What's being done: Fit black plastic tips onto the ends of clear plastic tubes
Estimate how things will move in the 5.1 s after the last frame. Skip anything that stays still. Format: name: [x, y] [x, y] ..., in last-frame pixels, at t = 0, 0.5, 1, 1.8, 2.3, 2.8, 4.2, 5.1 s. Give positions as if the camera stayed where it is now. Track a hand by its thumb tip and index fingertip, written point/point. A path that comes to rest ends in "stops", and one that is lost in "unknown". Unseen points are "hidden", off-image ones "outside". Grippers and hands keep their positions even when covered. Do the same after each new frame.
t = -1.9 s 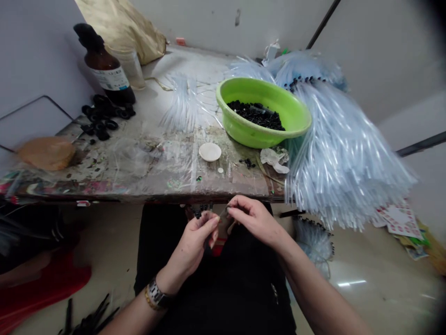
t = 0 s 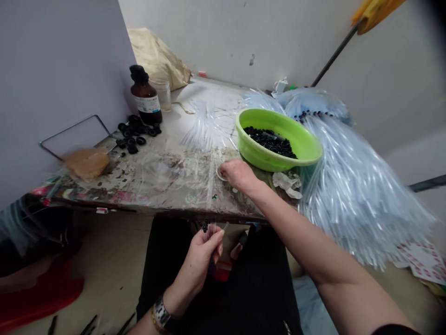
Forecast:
bunch of clear tubes with black tips: [210, 233] [212, 234] [212, 233] [222, 244] [221, 244] [226, 248] [228, 249] [229, 251]
small black plastic tip: hidden hidden [243, 192] [252, 231] [251, 233] [252, 240] [252, 243] [249, 250]
left hand: [224, 231]/[222, 238] [225, 232]/[222, 238] [225, 232]/[223, 239] [240, 245]/[236, 248] [239, 246]/[235, 246] [239, 249]/[238, 249] [245, 253]/[245, 255] [247, 254]/[245, 257]
right hand: [226, 172]/[224, 175] [226, 170]/[224, 172] [246, 193]/[248, 194] [255, 235]/[257, 238] [254, 236]/[256, 240] [256, 242]/[262, 248] [256, 246]/[256, 250] [254, 251]/[255, 261]

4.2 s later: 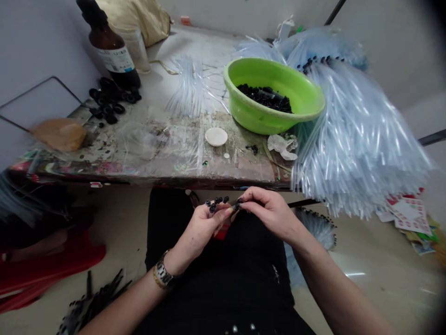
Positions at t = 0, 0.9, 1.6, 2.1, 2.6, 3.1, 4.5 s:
bunch of clear tubes with black tips: [216, 208] [217, 210] [220, 215] [221, 220] [222, 217] [220, 210] [210, 190]
small black plastic tip: [238, 202] [237, 208] [238, 211] [239, 213] [239, 212] [240, 207] hidden
left hand: [231, 210]/[233, 213] [234, 211]/[232, 215] [234, 215]/[232, 218] [234, 218]/[232, 225] [235, 216]/[232, 224] [235, 213]/[232, 221] [221, 152]/[210, 160]
right hand: [242, 204]/[242, 208] [241, 209]/[242, 217] [243, 209]/[246, 217] [243, 215]/[247, 222] [242, 214]/[245, 222] [244, 209]/[244, 212] [213, 231]/[215, 218]

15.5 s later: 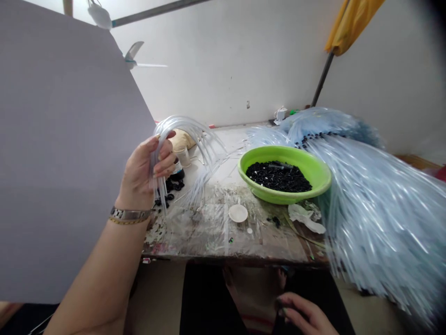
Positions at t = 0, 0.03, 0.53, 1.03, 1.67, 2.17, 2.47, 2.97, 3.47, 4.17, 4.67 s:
bunch of bare clear tubes: [183, 124] [180, 126] [166, 172] outside [302, 333] [285, 331] outside [281, 333] [279, 332] [274, 326] [273, 326]
left hand: [157, 140]/[170, 130] [155, 143]/[169, 134] [138, 228]/[153, 206] outside outside unknown
right hand: [286, 308]/[277, 308] [284, 309]/[275, 310] [246, 255]/[215, 220] [377, 332]/[293, 250] [327, 313]/[316, 294] [294, 306]/[290, 294] [283, 312]/[277, 303] [273, 325]/[264, 316] [272, 323]/[264, 314] [275, 314]/[264, 311] [277, 314]/[269, 315]

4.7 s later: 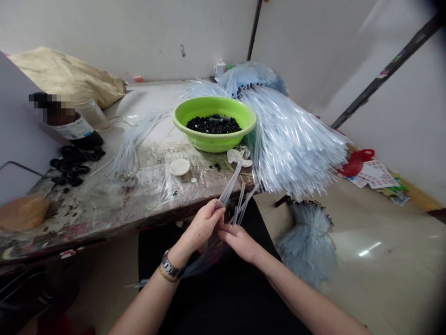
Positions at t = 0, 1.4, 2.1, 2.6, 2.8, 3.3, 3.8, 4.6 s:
left hand: [226, 210]/[225, 216] [227, 212]/[224, 217] [231, 216]/[225, 218] [234, 228]/[233, 225] [236, 229]/[233, 228] [230, 220]/[228, 220] [231, 218]/[229, 220] [241, 225]/[237, 222]
right hand: [215, 233]/[211, 238] [218, 237]/[217, 243] [226, 220]/[233, 223] [226, 219]/[227, 220] [225, 219]/[227, 219] [227, 216]/[228, 214] [221, 235]/[221, 229] [220, 240]/[223, 237]

